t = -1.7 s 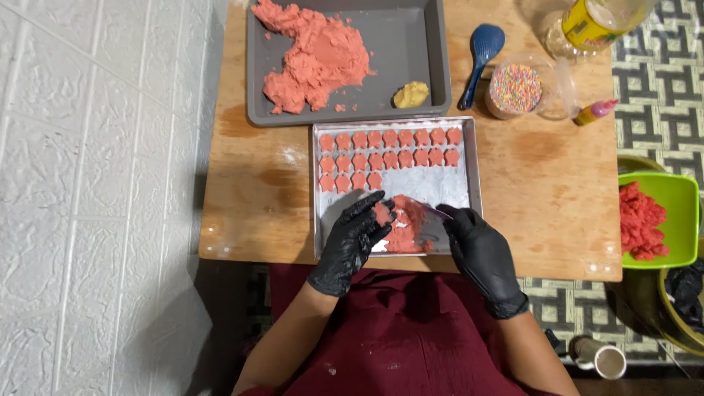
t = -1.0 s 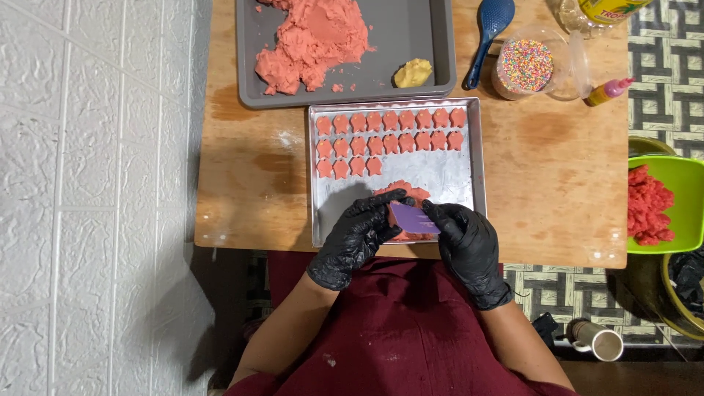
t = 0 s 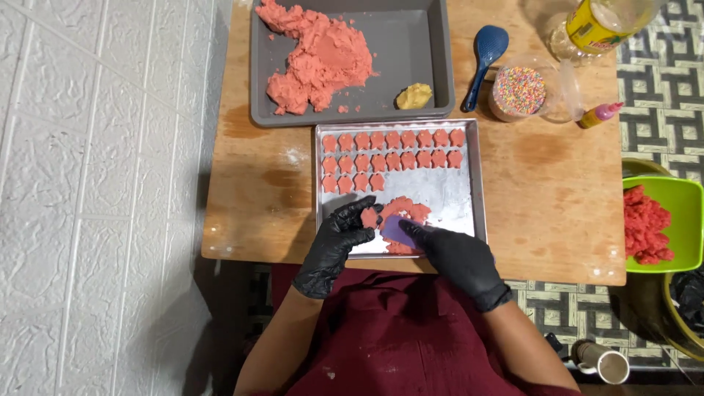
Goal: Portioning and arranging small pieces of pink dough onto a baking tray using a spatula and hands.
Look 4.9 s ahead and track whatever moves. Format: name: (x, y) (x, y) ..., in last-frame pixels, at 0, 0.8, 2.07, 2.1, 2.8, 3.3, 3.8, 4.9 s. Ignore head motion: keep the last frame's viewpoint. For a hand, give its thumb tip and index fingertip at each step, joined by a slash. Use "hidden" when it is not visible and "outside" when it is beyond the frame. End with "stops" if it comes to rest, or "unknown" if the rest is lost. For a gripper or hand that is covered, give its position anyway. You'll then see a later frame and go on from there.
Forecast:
purple spatula: (400, 231) (418, 234) (434, 219) (432, 220) (406, 227) (405, 222) (397, 224) (420, 206)
flower-shaped pink dough piece: (370, 218) (382, 220) (376, 200) (379, 200) (380, 211) (369, 205) stops
small metal cookie cutter: (370, 218) (383, 220) (376, 200) (379, 200) (380, 211) (369, 205) stops
left hand: (377, 233)/(371, 197) (396, 226)/(393, 190) (373, 206)/(374, 180) (375, 206)/(376, 179) (385, 218)/(389, 195) (373, 211)/(366, 187) (370, 210)/(362, 184) (364, 208)/(368, 191)
right hand: (424, 245)/(408, 227) (440, 240)/(426, 221) (435, 233)/(435, 228) (433, 236)/(432, 230) (424, 242)/(412, 217) (422, 241)/(420, 226) (417, 244)/(406, 218) (426, 222)/(428, 190)

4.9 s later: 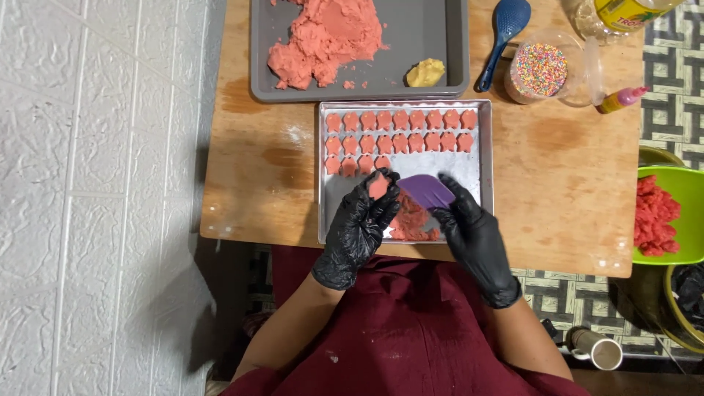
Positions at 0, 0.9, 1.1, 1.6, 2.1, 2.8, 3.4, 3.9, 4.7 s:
purple spatula: (429, 192) (409, 226) (410, 226) (410, 219) (414, 210) (410, 209) (420, 212) (431, 209) (420, 188)
flower-shaped pink dough piece: (378, 186) (389, 196) (392, 197) (395, 198) (394, 205) (384, 196) (375, 189) (388, 195) (396, 205)
small metal cookie cutter: (378, 186) (389, 196) (392, 197) (391, 201) (391, 206) (341, 192) (375, 189) (388, 195) (396, 205)
left hand: (371, 193)/(375, 175) (386, 199)/(385, 178) (391, 204)/(388, 179) (397, 209)/(395, 185) (397, 216)/(391, 184) (358, 191)/(358, 168) (369, 182)/(385, 164) (375, 183)/(389, 168) (377, 190)/(391, 172)
right hand: (435, 210)/(439, 176) (426, 227)/(432, 216) (424, 229)/(432, 216) (419, 216)/(430, 204) (437, 215)/(430, 205) (427, 217)/(435, 214) (441, 227)/(433, 213) (443, 223)/(442, 214) (433, 218)/(423, 200)

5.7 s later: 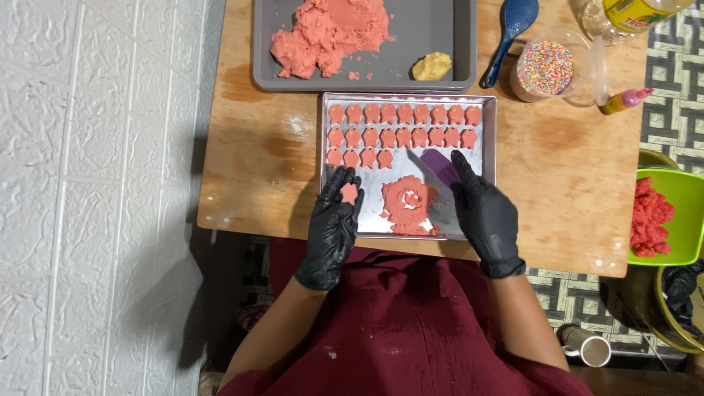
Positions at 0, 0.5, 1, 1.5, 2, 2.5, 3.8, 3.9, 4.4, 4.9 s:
purple spatula: (441, 167) (410, 173) (389, 222) (403, 200) (339, 210) (357, 211) (408, 217) stops
flower-shaped pink dough piece: (349, 194) (325, 203) (326, 202) (326, 202) (309, 197) (312, 187) (397, 188) (401, 188) (409, 191) (408, 194)
small metal cookie cutter: (349, 194) (325, 203) (326, 202) (326, 202) (309, 197) (312, 187) (397, 188) (401, 188) (409, 191) (408, 194)
flattened patch of pink dough: (408, 206) (400, 208) (400, 222) (401, 224) (386, 227) (397, 223) (421, 216) stops
left hand: (352, 205)/(342, 172) (333, 209)/(326, 177) (335, 211)/(320, 179) (335, 204)/(324, 175) (319, 216)/(300, 171) (317, 197)/(305, 162) (409, 199)/(394, 165) (415, 196)/(403, 161) (412, 199)/(409, 166) (406, 201)/(404, 154)
right hand: (460, 190)/(458, 156) (432, 189)/(429, 166) (417, 232)/(401, 218) (442, 216)/(422, 195) (359, 200)/(339, 189) (380, 194)/(358, 194) (417, 196)/(408, 189) (417, 195)/(409, 190) (413, 191)/(411, 179) (407, 189)/(404, 180)

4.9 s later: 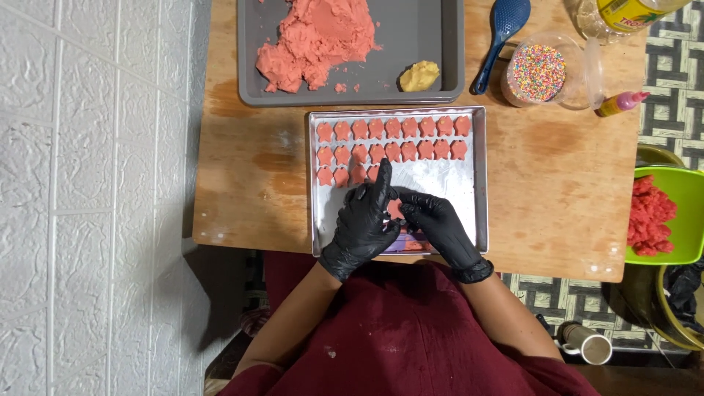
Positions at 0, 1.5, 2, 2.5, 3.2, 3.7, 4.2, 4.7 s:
flower-shaped pink dough piece: (395, 209) (393, 179) hidden hidden hidden (395, 176) (395, 178) hidden
small metal cookie cutter: (395, 209) (393, 180) hidden hidden hidden (395, 176) (395, 178) hidden
left hand: (394, 215)/(389, 169) (393, 190)/(397, 143) (392, 192)/(402, 141) (395, 192)/(402, 143) (393, 179)/(398, 138) (393, 183)/(396, 137) stops
right hand: (393, 205)/(390, 194) (403, 204)/(408, 182) (400, 207)/(409, 199) (406, 208)/(401, 182) (404, 204)/(394, 175) (401, 208)/(396, 183) (407, 188)/(403, 179) (403, 188)/(401, 182)

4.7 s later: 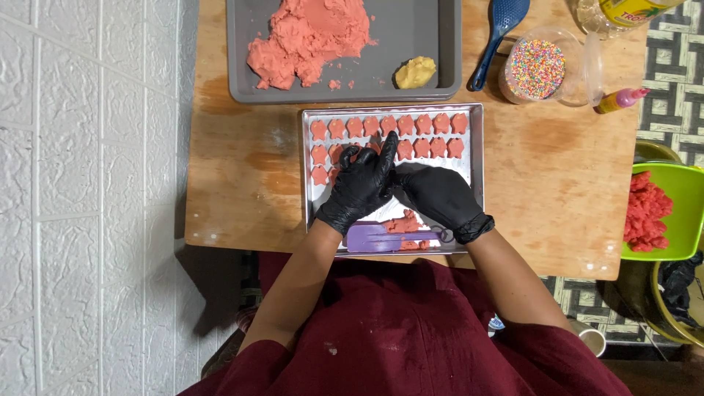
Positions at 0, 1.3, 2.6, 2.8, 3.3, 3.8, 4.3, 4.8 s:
right hand: (397, 188)/(396, 181) (401, 199)/(393, 173) (398, 205)/(394, 179) (401, 205)/(394, 181) (397, 206)/(400, 187) (399, 207)/(400, 187) (397, 205)/(398, 185) (433, 203)/(419, 186)

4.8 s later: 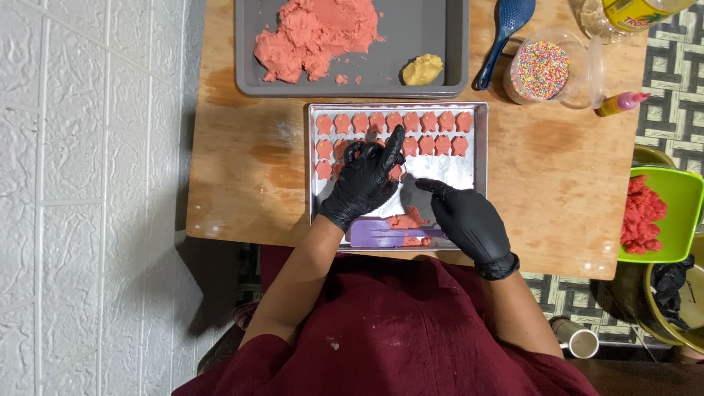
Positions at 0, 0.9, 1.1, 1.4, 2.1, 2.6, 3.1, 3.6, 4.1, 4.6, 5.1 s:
small metal cookie cutter: (395, 172) (356, 172) (355, 173) (353, 174) (353, 174) (316, 172) hidden hidden hidden hidden (185, 108)
left hand: (389, 181)/(400, 136) (359, 182)/(331, 139) (357, 183)/(330, 139) (356, 183)/(328, 139) (356, 183)/(328, 138) (324, 175)/(276, 136) (197, 169)/(161, 153) (207, 125)/(170, 99) (186, 100)/(176, 96) (181, 104)/(177, 96) (177, 108)/(174, 96)
right hand: (439, 198)/(425, 181) (405, 203)/(390, 180) (397, 201)/(394, 170) (407, 199)/(397, 174) (406, 194)/(391, 162) (533, 195)/(532, 181) (619, 216)/(609, 230) (629, 155)/(618, 173) (633, 137)/(616, 167) (635, 142)/(623, 164) (639, 143)/(625, 163)

